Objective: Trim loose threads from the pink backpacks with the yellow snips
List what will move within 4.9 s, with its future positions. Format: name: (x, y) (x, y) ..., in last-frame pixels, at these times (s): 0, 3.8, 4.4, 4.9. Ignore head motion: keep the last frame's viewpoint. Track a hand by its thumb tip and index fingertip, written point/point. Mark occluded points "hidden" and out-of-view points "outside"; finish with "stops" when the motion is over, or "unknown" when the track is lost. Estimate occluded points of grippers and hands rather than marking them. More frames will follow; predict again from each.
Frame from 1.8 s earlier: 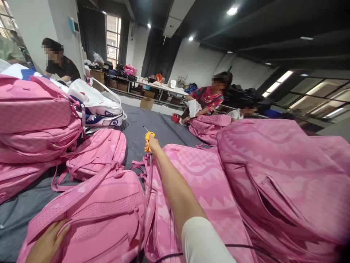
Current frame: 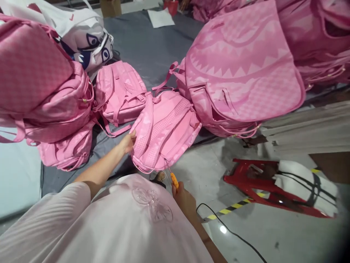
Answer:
yellow corded thread trimmer: (174, 179) (168, 175) (133, 159) (172, 134)
pink shark-print backpack: (164, 131) (144, 144) (139, 133) (140, 122)
left hand: (135, 132)/(137, 137) (141, 129)/(145, 127) (133, 113)/(140, 112) (143, 106)/(145, 106)
right hand: (173, 187)/(176, 190) (165, 170)/(164, 169) (135, 162)/(137, 161) (171, 133)/(178, 134)

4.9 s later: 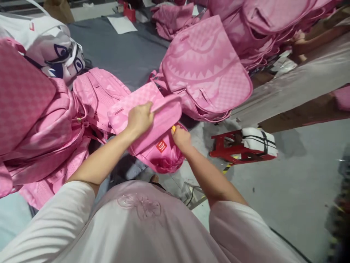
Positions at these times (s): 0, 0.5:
yellow corded thread trimmer: (173, 129) (180, 154)
left hand: (149, 109)/(150, 109) (148, 101)/(151, 102)
right hand: (173, 128)/(178, 128) (176, 158)/(180, 162)

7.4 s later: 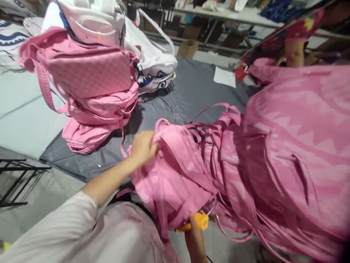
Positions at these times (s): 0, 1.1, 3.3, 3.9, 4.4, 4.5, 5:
yellow corded thread trimmer: (199, 221) (200, 163) (191, 153) (207, 171) (176, 214) (167, 210) (166, 199)
pink shark-print backpack: (172, 175) (149, 173) (154, 155) (158, 156) (158, 157) (159, 157) (159, 154)
left hand: (156, 144)/(157, 137) (119, 148)/(117, 150) (159, 185)/(157, 167) (152, 174)/(153, 167) unknown
right hand: (188, 211)/(185, 210) (187, 157)/(193, 156) (187, 156)/(196, 163) (208, 172)/(211, 180) (178, 220)/(180, 222) (166, 217)/(170, 219) (163, 202)/(168, 205)

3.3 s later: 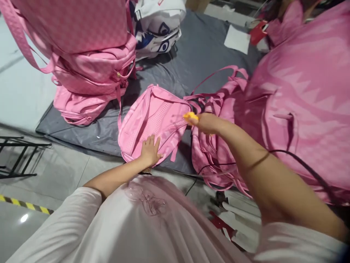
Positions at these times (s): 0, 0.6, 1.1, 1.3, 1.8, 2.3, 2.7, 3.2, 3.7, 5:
yellow corded thread trimmer: (191, 118) (205, 134) (173, 173) (165, 171) (164, 163) (170, 163) (149, 179) (146, 174) (153, 182) hidden
pink shark-print backpack: (153, 124) (157, 126) (158, 126) (158, 126) (159, 123) (162, 118) (162, 116) (163, 116) (175, 101) (169, 126)
left hand: (158, 151)/(156, 136) (151, 142)/(152, 137) unknown
right hand: (187, 120)/(195, 128) (206, 135)/(207, 143) (174, 177)/(176, 179) (164, 176)/(168, 178) (162, 165)/(166, 168) (167, 163)/(169, 166) (148, 185)/(149, 187) (143, 177)/(144, 180) (150, 186)/(154, 177) unknown

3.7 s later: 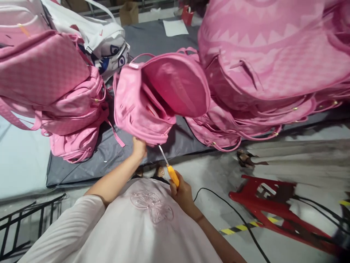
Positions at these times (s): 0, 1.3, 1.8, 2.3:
yellow corded thread trimmer: (173, 175) hidden (176, 120) hidden
pink shark-print backpack: (153, 99) (158, 120) (152, 121) (150, 120)
left hand: (148, 130)/(148, 129) (162, 116)/(154, 122) (144, 113)/(139, 124) (141, 108)/(139, 120)

